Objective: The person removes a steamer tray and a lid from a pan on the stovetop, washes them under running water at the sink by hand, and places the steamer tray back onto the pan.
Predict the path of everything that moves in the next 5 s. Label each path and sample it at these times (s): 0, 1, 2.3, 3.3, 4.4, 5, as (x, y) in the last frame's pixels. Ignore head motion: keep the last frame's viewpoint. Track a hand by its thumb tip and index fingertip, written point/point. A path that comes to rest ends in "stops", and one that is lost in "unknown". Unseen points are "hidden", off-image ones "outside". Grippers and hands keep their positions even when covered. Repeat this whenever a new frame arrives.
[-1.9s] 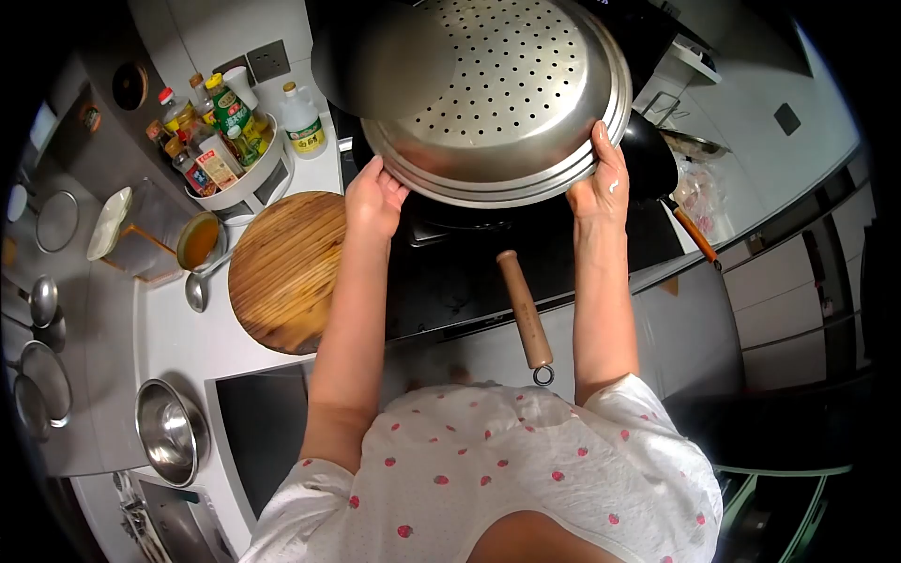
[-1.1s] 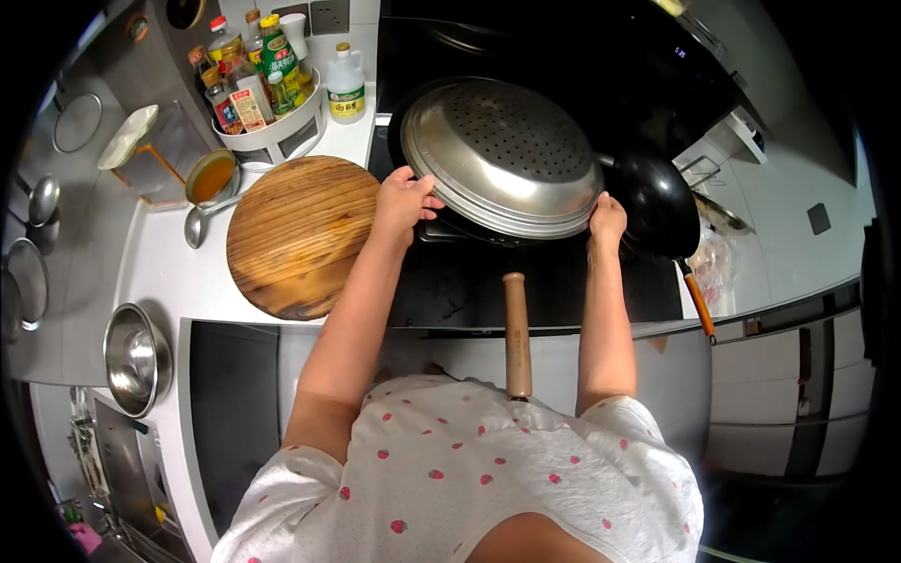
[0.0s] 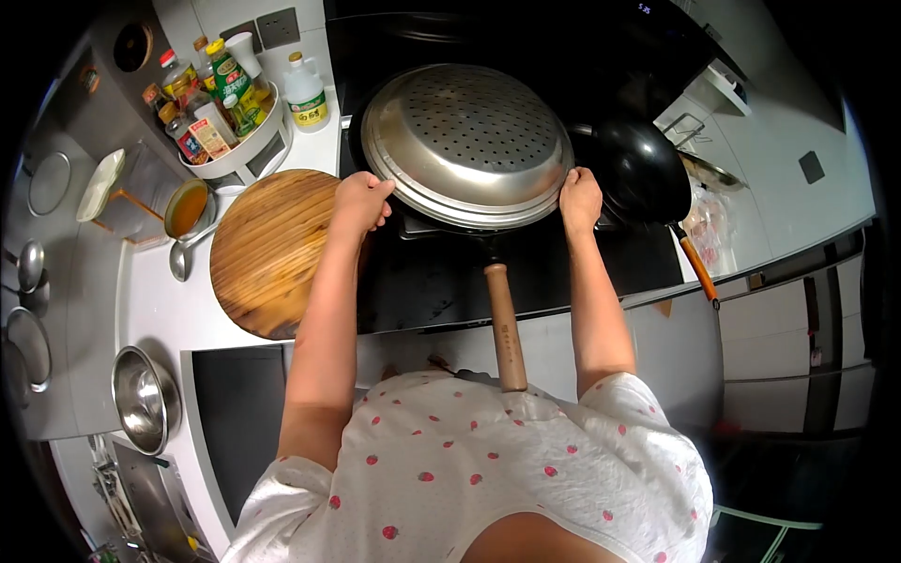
perforated steel steamer tray: (467, 142) (582, 149) (728, 254) (687, 168) (674, 164) (667, 168)
left hand: (394, 183)/(382, 196) (428, 178)/(439, 165) (695, 282)/(694, 259) (655, 198)/(649, 191) (641, 161)/(635, 150) (640, 170)/(624, 153)
right hand: (575, 170)/(577, 172) (657, 197)/(651, 177) (712, 310)/(715, 301) (725, 198)/(731, 187) (705, 182)/(705, 186) (699, 189)/(696, 191)

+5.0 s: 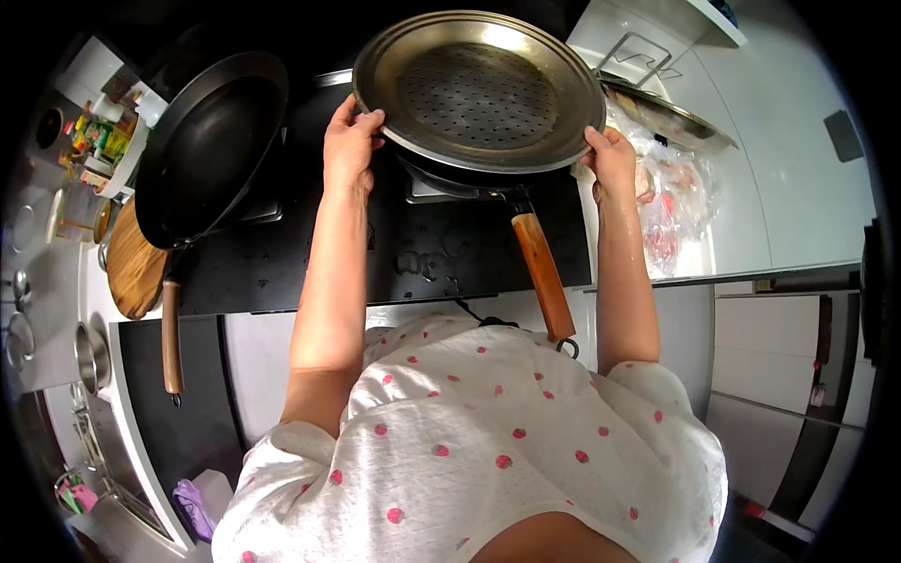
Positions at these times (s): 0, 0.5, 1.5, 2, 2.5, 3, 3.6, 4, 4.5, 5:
perforated steel steamer tray: (479, 93) (474, 106) (478, 106) (472, 106) (470, 110) (474, 111) (491, 112) (500, 115) (510, 111) (512, 104)
left hand: (383, 113)/(369, 93) (375, 128)/(368, 110) (374, 120)/(376, 109) (367, 110)/(372, 101) (370, 121)/(376, 111) (381, 132)/(372, 121) (378, 135)/(379, 143) (370, 124)/(374, 130) (359, 102)/(365, 104) (357, 99)/(368, 106)
right hand: (586, 127)/(583, 131) (573, 146)/(577, 142) (585, 140)/(582, 137) (591, 137)/(584, 135) (589, 143)/(583, 140) (577, 157)/(580, 151) (580, 174)/(578, 165) (598, 165)/(591, 156) (621, 152)/(608, 145) (628, 148)/(614, 138)

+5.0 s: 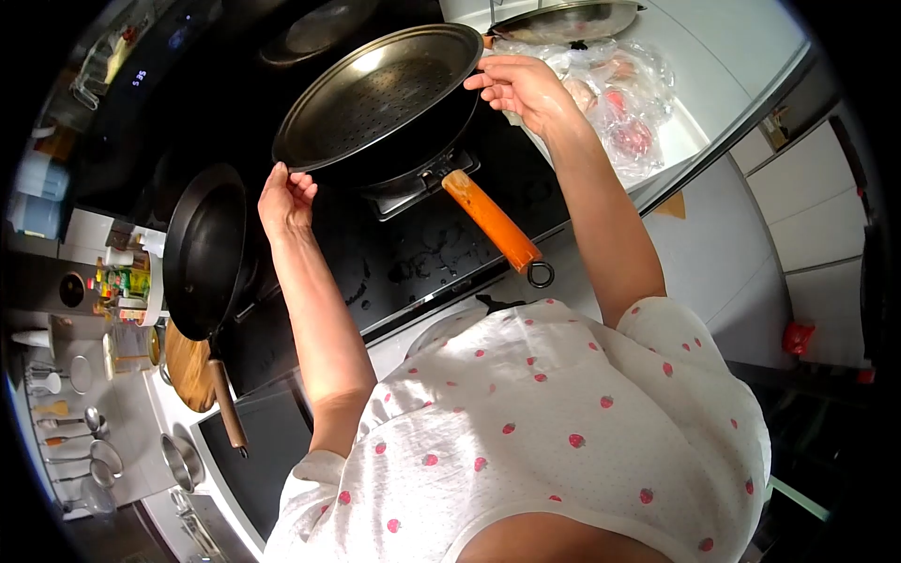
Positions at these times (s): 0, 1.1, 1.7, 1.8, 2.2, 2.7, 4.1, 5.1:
perforated steel steamer tray: (377, 100) (382, 118) (375, 120) (374, 121) (375, 121) (383, 117) (393, 107) (393, 107)
left hand: (278, 164)/(288, 165) (308, 183)/(307, 177) (308, 189)/(323, 187) (309, 189)/(323, 188) (312, 189)/(321, 184) (317, 188)/(315, 180) (439, 60)/(429, 46) (420, 73)/(411, 56)
right hand: (487, 66)/(477, 66) (479, 113)/(479, 123) (471, 113)/(476, 124) (469, 112)/(476, 124) (467, 112)/(477, 125) (471, 110)/(478, 124) (610, 12)/(615, 13) (625, 24)/(634, 26)

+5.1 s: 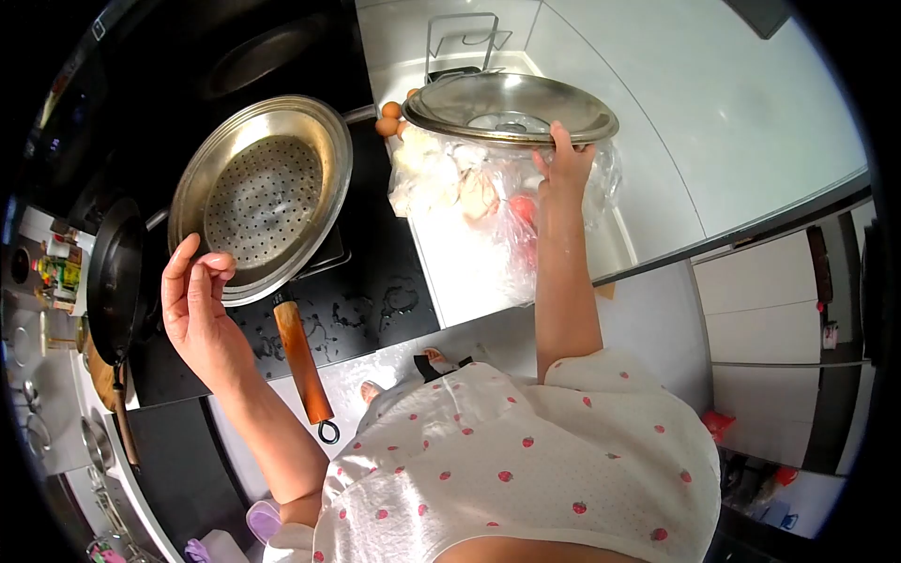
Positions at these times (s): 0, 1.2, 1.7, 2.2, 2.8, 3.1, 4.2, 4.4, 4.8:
perforated steel steamer tray: (260, 200) (260, 200) (260, 200) (260, 200) (260, 200) (260, 200) (249, 209) (248, 207) (241, 210)
left hand: (196, 267)/(195, 238) (227, 252)/(226, 222) (233, 243)/(237, 212) (220, 250)/(222, 219) (214, 258)/(215, 229) (216, 263)/(218, 231) (193, 323)/(182, 306) (190, 314)/(188, 297) (175, 307)/(176, 290)
right hand: (556, 124)/(575, 124) (541, 148)/(571, 133) (525, 138)/(526, 128) (510, 134)/(510, 134) (495, 119)/(507, 127) (510, 120)/(510, 115) (342, 204)/(361, 182) (324, 210)/(335, 197) (290, 219)/(314, 203)

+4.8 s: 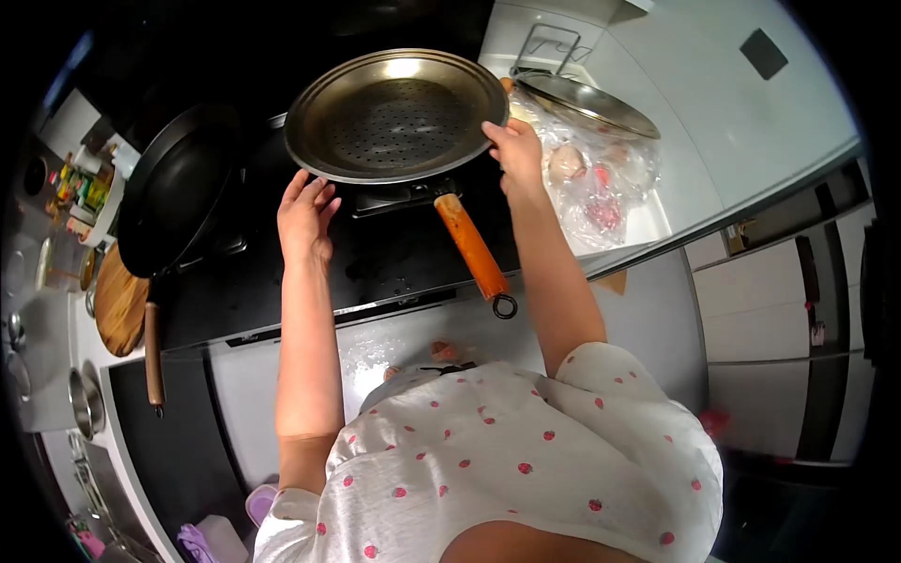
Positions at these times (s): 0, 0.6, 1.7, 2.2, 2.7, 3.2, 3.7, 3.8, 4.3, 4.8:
perforated steel steamer tray: (397, 118) (398, 111) (361, 67) (369, 86) (385, 101) (395, 107) (400, 114) (399, 116) (398, 120) (396, 123)
left hand: (318, 179)/(314, 168) (351, 151)/(322, 143) (332, 116)/(325, 111) (338, 126)/(337, 119) (366, 146)/(343, 131) (385, 157)/(356, 137) (383, 159)/(365, 150) (381, 161)/(365, 153) (370, 171)/(366, 168) (360, 181)/(362, 176)
right hand: (485, 124)/(498, 121) (487, 120)/(498, 105) (518, 93)/(508, 84) (477, 184)/(469, 182) (479, 188)/(470, 193) (484, 167)/(471, 171) (489, 147)/(485, 145) (487, 150)/(485, 146) (482, 154)/(482, 148) (483, 159)/(486, 150)

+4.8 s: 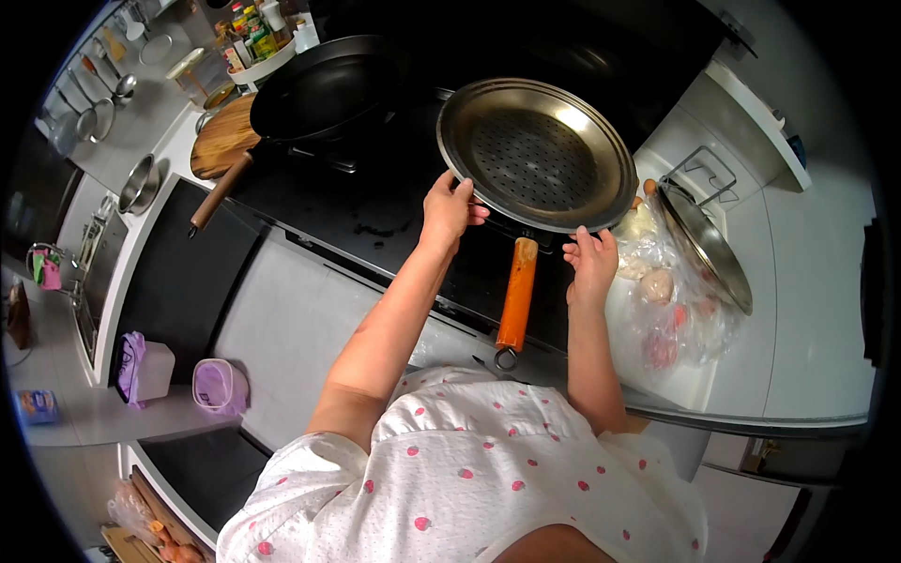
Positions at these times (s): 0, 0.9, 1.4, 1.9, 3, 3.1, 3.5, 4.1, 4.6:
left hand: (470, 178)/(476, 177) (440, 181)/(443, 170) (235, 188)/(251, 180) (184, 208)/(190, 200) (251, 161)/(266, 176) (270, 178)/(283, 191) (346, 176)/(360, 184) (433, 141)/(442, 155) (447, 149)/(448, 159)
right hand: (582, 228)/(591, 224) (592, 230)/(585, 244) (306, 220)/(304, 214) (251, 222)/(251, 220) (301, 173)/(307, 170) (322, 166)/(329, 164) (458, 180)/(450, 188) (484, 182)/(477, 193) (485, 188)/(475, 195)

